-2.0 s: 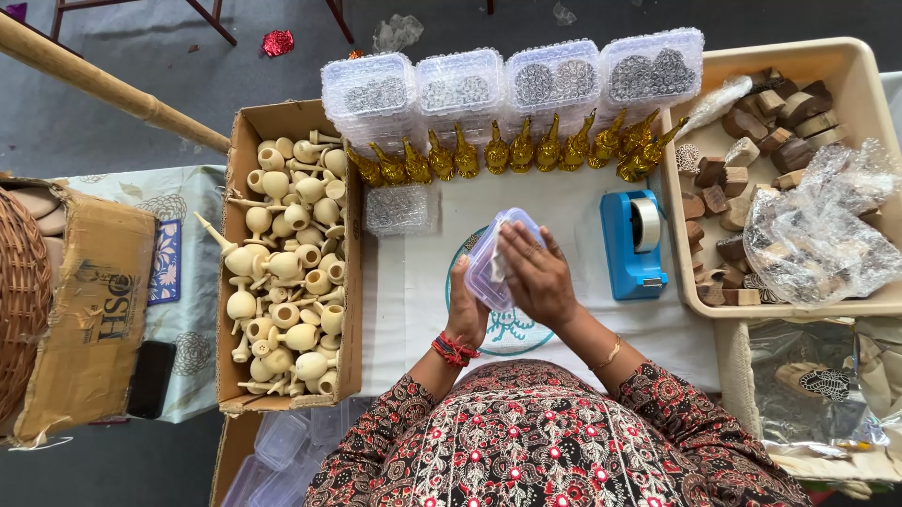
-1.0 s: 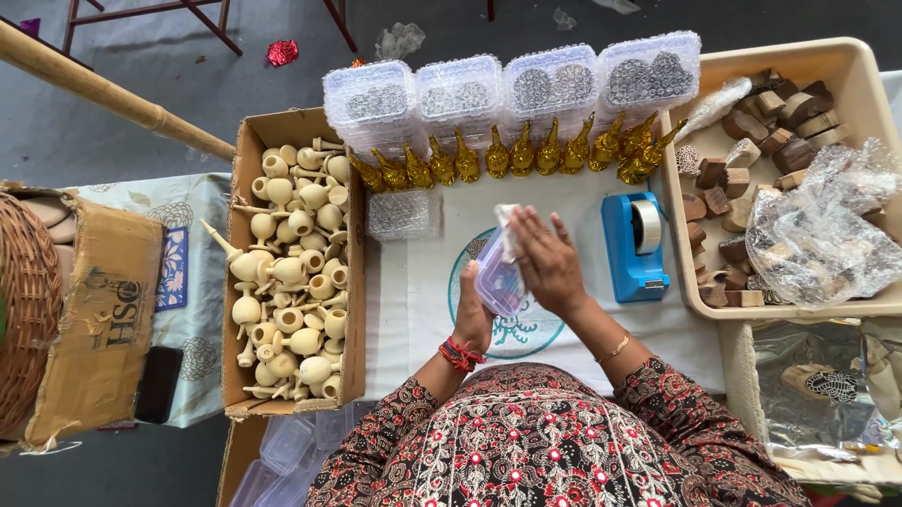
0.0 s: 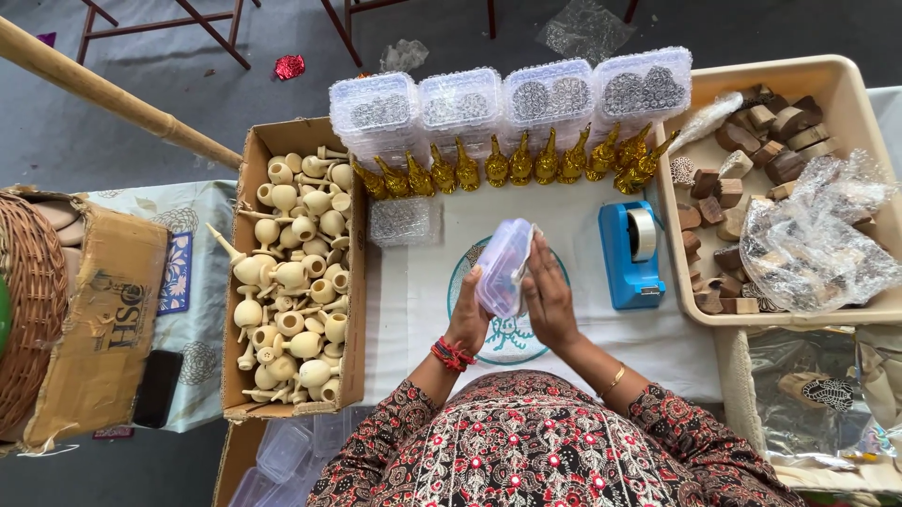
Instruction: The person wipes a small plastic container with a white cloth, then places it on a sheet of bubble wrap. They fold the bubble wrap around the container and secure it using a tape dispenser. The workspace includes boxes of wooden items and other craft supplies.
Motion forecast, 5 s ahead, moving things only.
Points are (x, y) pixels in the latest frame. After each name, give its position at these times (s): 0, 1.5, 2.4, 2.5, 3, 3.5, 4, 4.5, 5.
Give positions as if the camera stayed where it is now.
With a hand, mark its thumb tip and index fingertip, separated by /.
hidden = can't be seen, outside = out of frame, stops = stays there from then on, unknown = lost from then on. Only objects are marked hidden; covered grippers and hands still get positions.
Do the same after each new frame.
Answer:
white wiping cloth: (530, 253) (536, 249) (529, 275) (537, 259) (545, 257) (545, 255) (539, 255) (536, 253) (539, 234)
left hand: (473, 271)/(500, 257) (525, 297)/(518, 264) (515, 298)/(509, 265) (514, 298)/(508, 266) (518, 299)/(512, 265) (517, 298)/(509, 264) (513, 296)/(507, 264) (510, 295)/(503, 263) (516, 297)/(496, 275)
right hand: (527, 278)/(532, 241) (541, 264)/(541, 253) (534, 275)/(521, 271) (547, 267)/(536, 262) (550, 267)/(539, 258) (550, 263)/(542, 257) (547, 263)/(536, 255) (544, 255)/(536, 248) (535, 262)/(537, 232)

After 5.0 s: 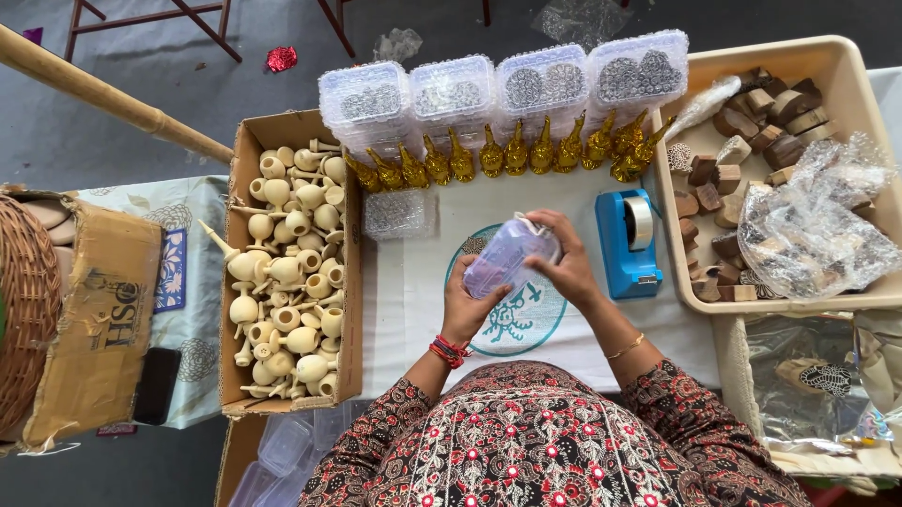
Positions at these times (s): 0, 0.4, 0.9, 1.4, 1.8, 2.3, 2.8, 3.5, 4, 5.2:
small clear plastic container: (507, 258) (493, 279) (494, 277) (528, 288) (543, 286) (529, 288) stops
white wiping cloth: (527, 223) (480, 272) (509, 251) (529, 302) (541, 334) hidden hidden (541, 343) stops
bubble-wrapped plastic container: (399, 214) (399, 214) (399, 214) (399, 214) (406, 216) (402, 224) (459, 79) (535, 81) (475, 238) (486, 309)
left hand: (509, 286)/(489, 265) (509, 293)/(500, 278) (509, 289)/(501, 263) (504, 296)/(498, 258) (401, 232)/(404, 201) (416, 255)/(415, 200) (461, 132)/(461, 33) (527, 167)/(502, 45) (503, 292)/(426, 220) (491, 350)/(487, 313)
right hand: (526, 251)/(528, 221) (493, 298)/(479, 267) (519, 263)/(514, 254) (541, 310)/(535, 278) (535, 337)/(528, 309) (536, 335)/(522, 307) (534, 338)/(521, 310) (547, 210)/(498, 208) (529, 232)/(517, 208) (515, 318)/(511, 302)

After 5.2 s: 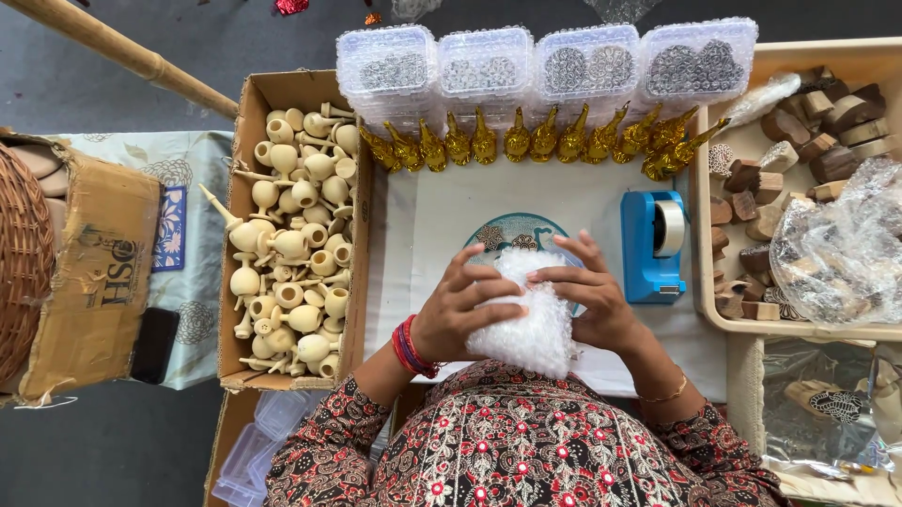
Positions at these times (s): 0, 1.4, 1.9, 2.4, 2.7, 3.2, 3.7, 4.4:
bubble-wrapped plastic container: (523, 310) (510, 205) (488, 37) (489, 35) (490, 35) (491, 39) (504, 35) (602, 41)
left hand: (518, 348)/(519, 310) (482, 201)/(469, 177) (446, 31)/(425, 20) (452, 30)/(433, 24) (450, 28)/(422, 4) (451, 24)/(415, 2) (479, 85)/outside (568, 99)/(578, 10)
right hand: (541, 312)/(541, 298) (552, 202)/(551, 180) (524, 19)/(539, 16) (521, 21)/(547, 12) (522, 21)/(551, 10) (548, 19)/(581, 9) (546, 50)/(563, 16) (624, 59)/(655, 26)

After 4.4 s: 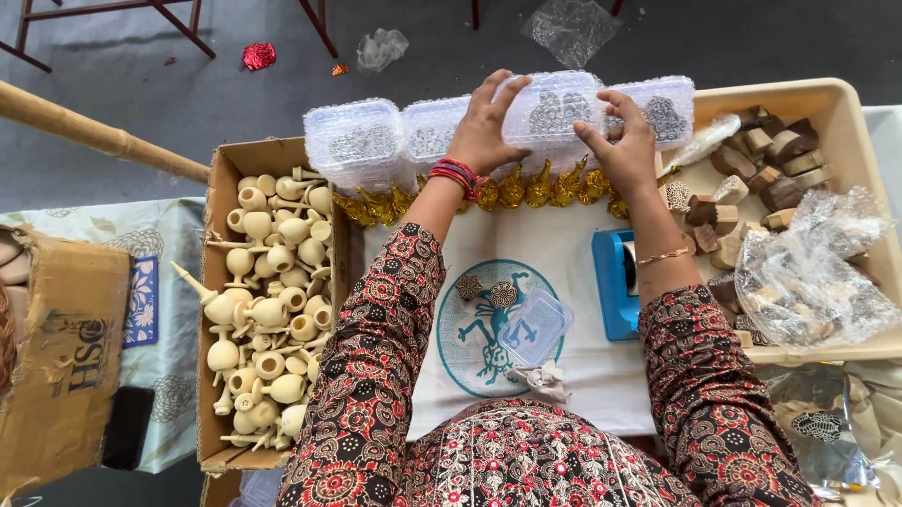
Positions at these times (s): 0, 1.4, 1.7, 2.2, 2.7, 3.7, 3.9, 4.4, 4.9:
left hand: (527, 158)/(527, 82) (534, 160)/(527, 80) (531, 159)/(522, 72) (528, 173)/(529, 70) (526, 155)/(526, 72) (525, 170)/(516, 75) (526, 173)/(516, 74) (508, 289)/(510, 254) (516, 321)/(515, 287)
right hand: (574, 125)/(597, 93) (578, 109)/(596, 101) (585, 91)/(602, 79) (578, 97)/(612, 74) (560, 129)/(601, 73) (566, 139)/(611, 73) (572, 151)/(619, 79) (558, 305)/(566, 268) (546, 403)/(549, 371)

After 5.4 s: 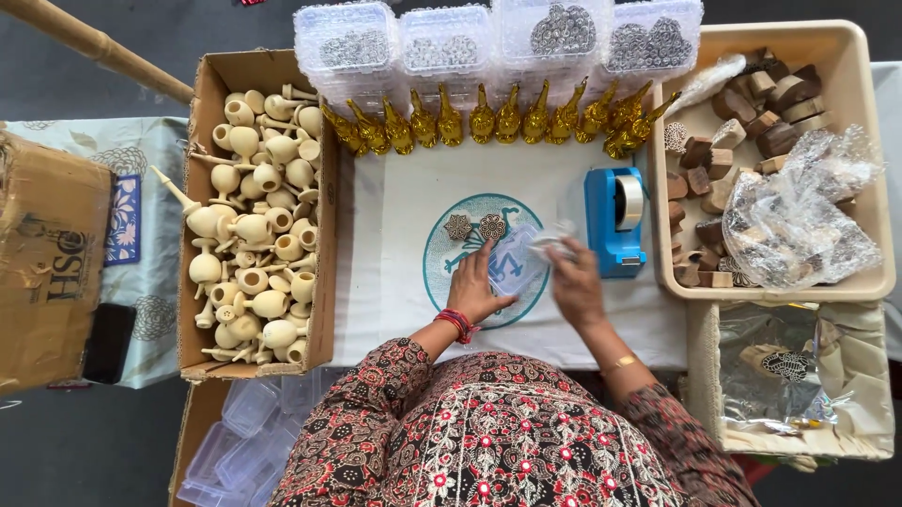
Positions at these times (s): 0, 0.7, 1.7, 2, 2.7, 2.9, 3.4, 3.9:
small clear plastic container: (517, 262) (503, 258) (502, 276) (498, 280) (502, 273) (509, 273) (506, 258) (504, 254)
white wiping cloth: (550, 244) (486, 249) (480, 273) (500, 289) (506, 259) (467, 284) (506, 251) (513, 235)
left hand: (516, 303)/(487, 239) (495, 302)/(469, 247) (493, 311)/(478, 253) (489, 311)/(475, 250) (490, 309)/(480, 249) (484, 290)/(477, 249) (496, 285)/(487, 229) (498, 286)/(488, 228)
right hand: (550, 268)/(545, 248) (493, 288)/(484, 264) (485, 285)/(491, 254) (505, 301)/(505, 271) (513, 270)/(520, 242) (472, 283)/(476, 253) (503, 260)/(511, 231) (503, 249)/(513, 220)

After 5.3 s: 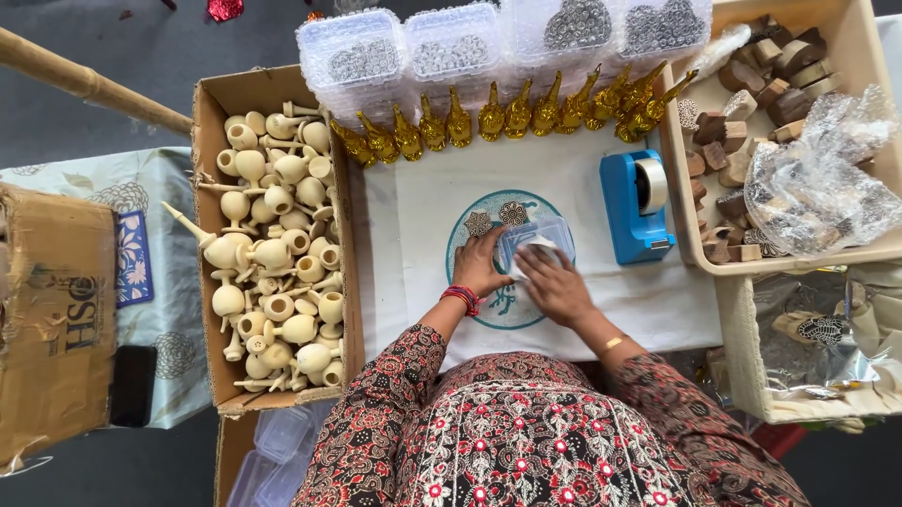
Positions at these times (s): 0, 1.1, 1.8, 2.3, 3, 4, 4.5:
small clear plastic container: (536, 245) (537, 246) (538, 258) stops
white wiping cloth: (533, 253) (517, 245) (586, 232) (549, 246) (519, 262) (512, 262) (542, 248)
left hand: (506, 279)/(504, 226) (508, 276)/(503, 228) (518, 270)/(529, 245) (514, 274)/(532, 249) (509, 273)/(524, 257) (504, 271)/(517, 248) (526, 289)/(522, 244)
right hand: (525, 282)/(517, 254) (509, 272)/(506, 243) (582, 241)/(583, 225) (551, 257)/(548, 244) (527, 268)/(522, 256) (515, 265)/(514, 253) (538, 250)/(537, 239)

